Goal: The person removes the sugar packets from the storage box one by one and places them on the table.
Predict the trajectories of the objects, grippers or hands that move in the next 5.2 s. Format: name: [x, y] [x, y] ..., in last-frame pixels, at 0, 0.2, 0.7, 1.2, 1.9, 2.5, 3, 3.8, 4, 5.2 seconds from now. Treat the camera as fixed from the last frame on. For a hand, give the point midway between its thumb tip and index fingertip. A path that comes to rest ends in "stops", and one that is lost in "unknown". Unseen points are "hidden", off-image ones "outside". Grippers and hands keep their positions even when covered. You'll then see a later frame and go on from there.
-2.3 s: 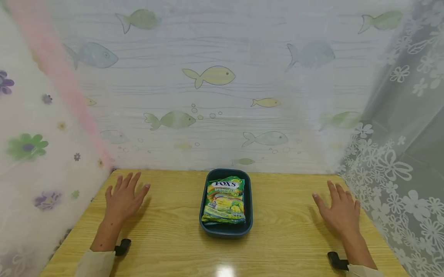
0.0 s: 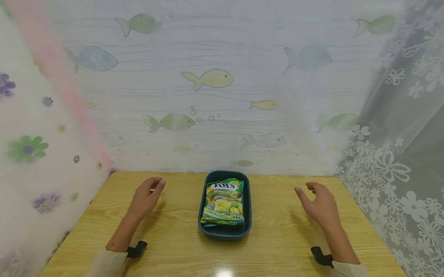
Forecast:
left hand: [162, 181] [166, 180] [177, 177] [185, 179] [197, 179] [201, 179] stops
right hand: [299, 186] [293, 184] [285, 182] [279, 180] [267, 178] [257, 177] [247, 176] [237, 185] [235, 187] [233, 187]

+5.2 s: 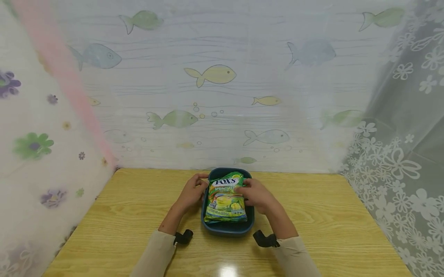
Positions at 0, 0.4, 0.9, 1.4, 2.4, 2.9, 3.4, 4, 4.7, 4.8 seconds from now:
green and yellow Fox's candy packet: [226, 198] [226, 198] [227, 197] [231, 195] [241, 190] [245, 188] [253, 188] [261, 186] [267, 185] [268, 185]
right hand: [237, 185] [234, 186] [235, 185] [239, 183] [248, 181] [254, 180] [261, 179] [268, 178] [275, 176] [276, 176]

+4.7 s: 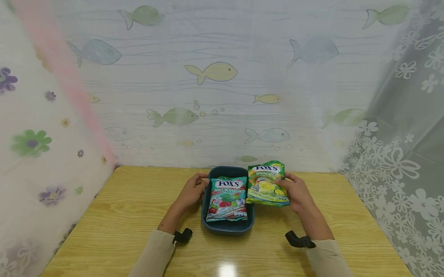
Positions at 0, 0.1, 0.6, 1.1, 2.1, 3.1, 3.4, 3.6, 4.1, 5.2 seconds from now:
right hand: [275, 175] [276, 175] [281, 175] [284, 175] [280, 180] [281, 182] [281, 182] [283, 182] [287, 179] [272, 174]

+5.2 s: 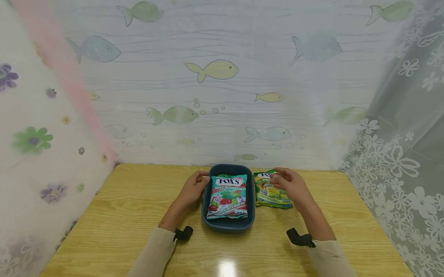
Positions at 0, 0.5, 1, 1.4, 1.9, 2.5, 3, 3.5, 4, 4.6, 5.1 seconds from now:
right hand: [273, 172] [259, 175] [245, 183] [236, 184] [233, 183] [240, 181] [234, 183] [237, 182] [232, 183] stops

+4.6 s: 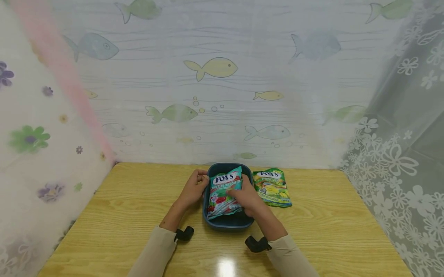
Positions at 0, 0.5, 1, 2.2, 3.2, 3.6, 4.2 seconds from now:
teal Fox's mint candy packet: [225, 192] [226, 193] [230, 192] [249, 189] [265, 184] [271, 182] [282, 179]
right hand: [230, 183] [232, 183] [237, 182] [257, 178] [272, 174] [278, 173] [289, 171]

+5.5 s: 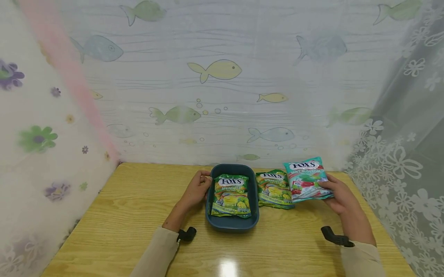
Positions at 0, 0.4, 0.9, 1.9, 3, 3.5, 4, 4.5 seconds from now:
teal Fox's mint candy packet: [308, 180] [312, 182] [314, 185] [314, 189] stops
right hand: [317, 176] [321, 179] [323, 182] [328, 182] [315, 169] [288, 166] [266, 168] [246, 173]

